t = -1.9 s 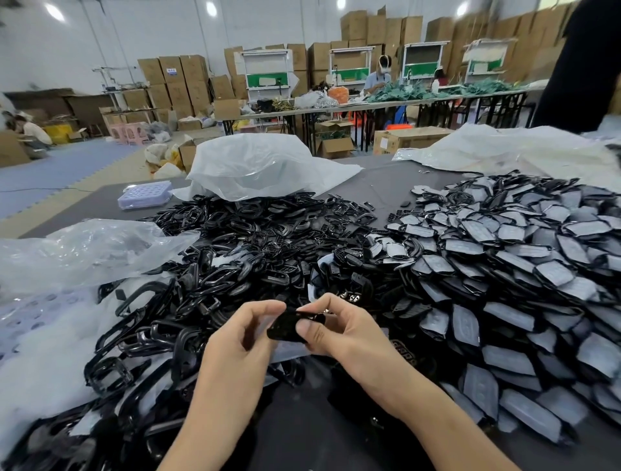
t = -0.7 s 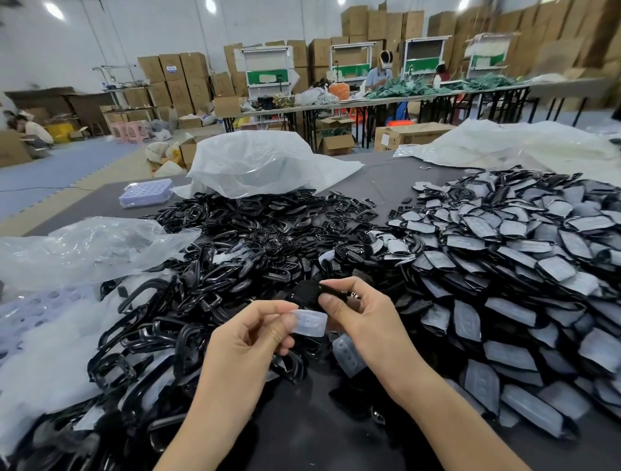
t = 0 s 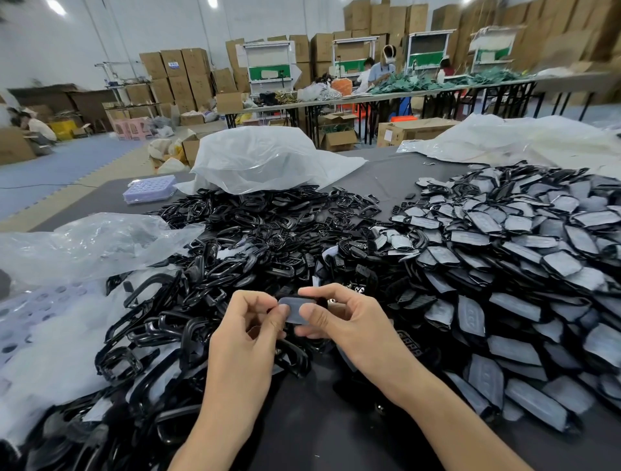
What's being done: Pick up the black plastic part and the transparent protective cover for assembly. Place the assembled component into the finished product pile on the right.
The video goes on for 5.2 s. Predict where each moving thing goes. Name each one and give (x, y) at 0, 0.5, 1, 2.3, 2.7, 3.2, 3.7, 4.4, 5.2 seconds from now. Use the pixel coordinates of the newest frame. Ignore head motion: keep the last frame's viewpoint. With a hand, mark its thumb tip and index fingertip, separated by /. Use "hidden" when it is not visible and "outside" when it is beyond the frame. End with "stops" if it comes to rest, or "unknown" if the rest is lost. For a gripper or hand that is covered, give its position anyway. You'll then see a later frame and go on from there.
black plastic buckle part: (299, 309) (304, 312) (306, 304) (335, 306) (332, 316) (311, 315) hidden hidden hidden
translucent protective cover: (297, 311) (303, 313) (304, 306) (336, 311) (332, 320) (310, 316) hidden hidden hidden
black plastic buckle part: hidden hidden hidden hidden hidden hidden hidden (315, 306) (364, 276)
left hand: (282, 307)/(279, 308) (291, 315)/(299, 307) (285, 311)/(300, 292) (318, 349)/(345, 320) (307, 330)/(323, 305) (286, 311)/(296, 306) (323, 366)/(306, 316) (299, 332)/(305, 303) (325, 299)/(325, 283)
right hand: (300, 305)/(296, 291) (311, 298)/(305, 296) (308, 298)/(304, 292) (325, 295)/(338, 302) (319, 294)/(325, 300) (319, 310)/(298, 301) (428, 238)/(441, 211) (315, 309)/(308, 292) (378, 266)/(369, 254)

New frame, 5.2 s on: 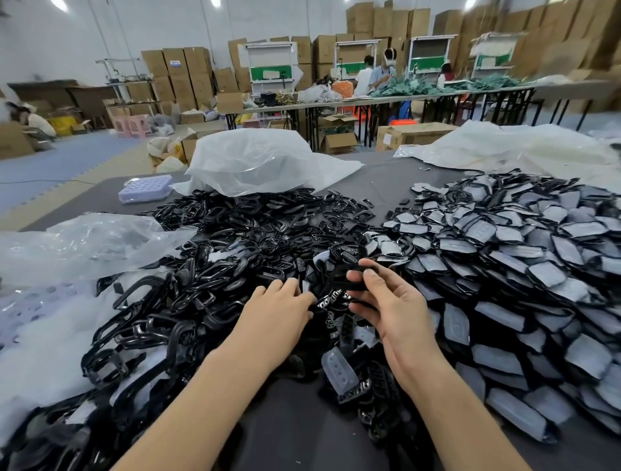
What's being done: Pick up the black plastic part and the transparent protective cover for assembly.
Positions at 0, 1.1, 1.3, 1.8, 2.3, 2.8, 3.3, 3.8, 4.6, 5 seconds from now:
black plastic buckle part: (351, 283) (294, 307) (292, 308) (300, 309) (338, 284) (326, 292) (304, 308) (305, 307) (318, 325) (328, 326)
translucent protective cover: (340, 370) (340, 370) (340, 370) (340, 370) (315, 346) (316, 334) (287, 316) (295, 311) (311, 330) (322, 331)
left hand: (313, 304)/(314, 288) (282, 310)/(287, 303) (279, 306)/(280, 299) (293, 316)/(287, 294) (318, 337)/(325, 323) (307, 327)/(328, 317) (282, 309)/(280, 309) (286, 316)/(289, 308) (298, 324)/(312, 312) (308, 331)/(322, 313)
right hand: (366, 273)/(357, 261) (307, 304)/(297, 291) (305, 305)/(293, 291) (310, 307)/(305, 297) (347, 283)/(345, 271) (334, 290)/(329, 279) (302, 308)/(295, 298) (310, 301)/(301, 295) (304, 317)/(303, 315) (313, 308)/(320, 317)

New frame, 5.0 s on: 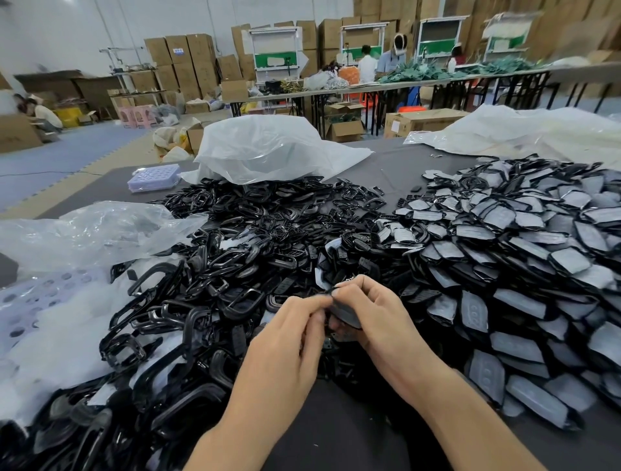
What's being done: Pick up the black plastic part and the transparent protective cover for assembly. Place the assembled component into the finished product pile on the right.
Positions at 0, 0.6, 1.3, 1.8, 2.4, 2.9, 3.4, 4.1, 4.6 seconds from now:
black plastic buckle part: (344, 311) (346, 305) (401, 231) hidden hidden hidden hidden hidden hidden
translucent protective cover: (344, 314) (345, 306) (402, 231) hidden hidden hidden hidden hidden hidden
black plastic buckle part: hidden hidden hidden hidden hidden hidden (321, 296) (290, 287) (286, 294)
small black plastic insert: hidden hidden hidden hidden (260, 288) (262, 278) (299, 285) (292, 285) (289, 292)
left hand: (325, 315)/(339, 298) (311, 305)/(324, 301) (335, 320)/(336, 305) (326, 342)/(318, 332) (247, 273)/(261, 268) (249, 282)/(259, 263) (294, 292)/(296, 281) (293, 294)/(285, 282) (301, 300)/(292, 272)
right hand: (329, 294)/(337, 302) (333, 291)/(341, 296) (409, 234)/(404, 215) (353, 271)/(349, 242) (284, 307)/(277, 273) (307, 342)/(297, 305) (321, 279)/(314, 269) (303, 293)/(298, 277) (300, 300)/(293, 281)

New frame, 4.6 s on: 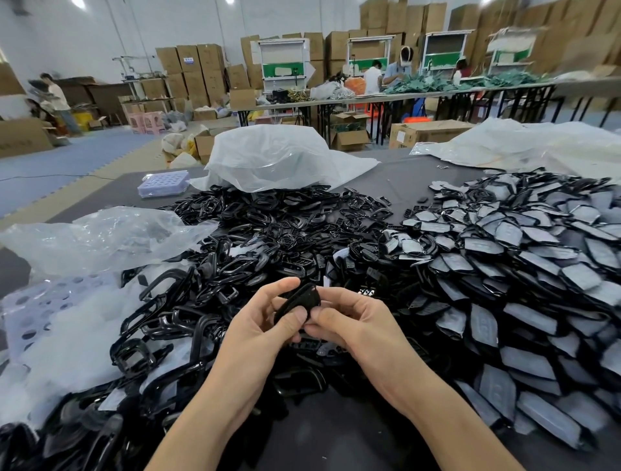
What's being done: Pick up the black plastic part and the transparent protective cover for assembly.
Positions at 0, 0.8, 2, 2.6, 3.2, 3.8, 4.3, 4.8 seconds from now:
black plastic buckle part: (297, 304) (324, 294) (411, 265) (354, 281) (363, 276) (346, 290) (317, 289) (294, 298)
small black plastic insert: (300, 302) (325, 293) (412, 263) (355, 279) (364, 274) (346, 288) (317, 288) hidden
translucent protective cover: hidden hidden (334, 282) (323, 303) (294, 302) (314, 312) (309, 307) (297, 302)
left hand: (312, 310)/(303, 282) (312, 308)/(314, 302) (322, 280)/(326, 284) (316, 303)/(318, 320) (286, 301)/(298, 298) (316, 299)/(325, 297) (305, 297)/(307, 294) (295, 294)/(289, 279)
right hand: (311, 310)/(303, 291) (321, 293)/(305, 287) (414, 253)/(395, 254) (352, 270)/(331, 265) (361, 266)/(342, 267) (343, 281)/(331, 288) (323, 304)/(323, 290) (311, 299)/(303, 292)

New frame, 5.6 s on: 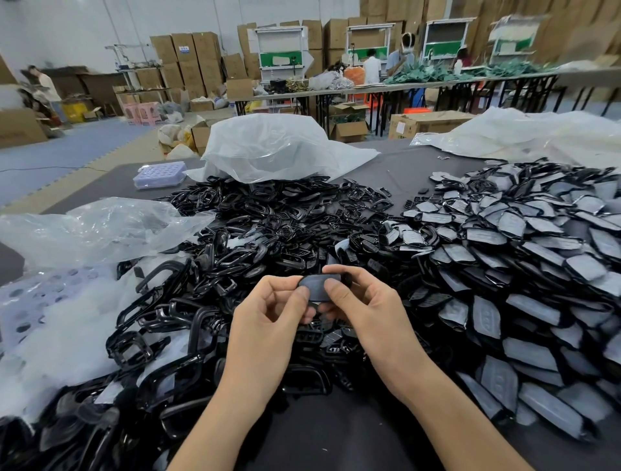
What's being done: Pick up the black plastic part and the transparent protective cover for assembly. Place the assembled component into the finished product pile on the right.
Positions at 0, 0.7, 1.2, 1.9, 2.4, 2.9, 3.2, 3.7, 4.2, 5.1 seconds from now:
black plastic buckle part: (319, 287) (334, 300) (348, 298) (328, 302) hidden hidden hidden hidden hidden hidden
translucent protective cover: (318, 288) (331, 302) (347, 300) (327, 302) hidden hidden hidden hidden hidden hidden
black plastic buckle part: hidden hidden hidden hidden hidden hidden (291, 271) (337, 277) (352, 278) (326, 287)
small black plastic insert: hidden hidden hidden hidden hidden hidden hidden (299, 293) (291, 285) (311, 294)
left hand: (304, 291)/(305, 288) (315, 300)/(329, 289) (350, 339)/(372, 323) (306, 297)/(319, 299) (373, 362)/(364, 312) (310, 328)/(296, 327) (294, 315)/(285, 331) (297, 288)/(296, 283) (290, 283)/(300, 291) (302, 290)/(309, 282)
right hand: (327, 283)/(320, 273) (320, 293)/(318, 288) (339, 285)/(350, 292) (318, 308)/(313, 286) (487, 194)/(540, 179) (317, 267)/(312, 239) (291, 272)/(290, 254) (341, 279)/(337, 268) (359, 273)/(357, 260) (340, 283)/(323, 272)

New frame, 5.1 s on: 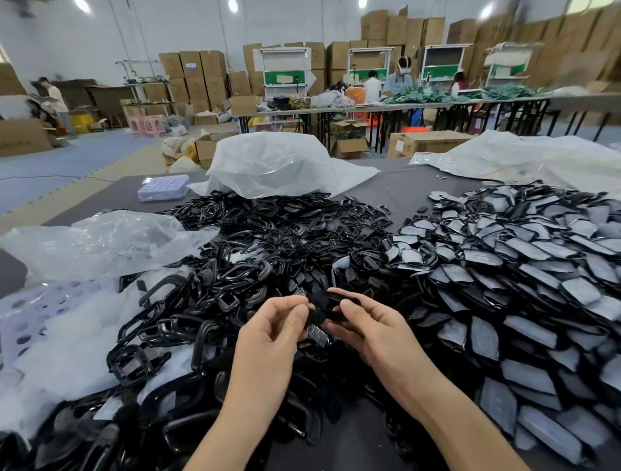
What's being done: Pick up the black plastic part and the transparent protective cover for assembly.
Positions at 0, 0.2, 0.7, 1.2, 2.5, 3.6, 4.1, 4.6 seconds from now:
black plastic buckle part: (328, 305) (322, 313) (325, 312) (351, 297) (324, 308) (327, 311) (324, 313) (340, 315)
small black plastic insert: (313, 312) (320, 313) (325, 312) (350, 297) (322, 308) (327, 311) (323, 314) (339, 315)
translucent protective cover: (321, 313) (321, 313) (321, 313) (290, 336) (307, 327) (320, 320) (320, 314) (334, 316)
left hand: (304, 308)/(312, 301) (309, 309)/(311, 301) (296, 310)/(295, 300) (286, 336)/(282, 337) (304, 309)/(318, 340) (307, 317)/(308, 317) (303, 317)/(303, 306) (310, 320)/(319, 308)
right hand: (341, 301)/(325, 290) (331, 305)/(312, 294) (329, 310)/(323, 296) (354, 292)/(350, 282) (331, 304)/(319, 291) (321, 316)/(325, 306) (323, 315)/(321, 300) (323, 314)/(327, 303)

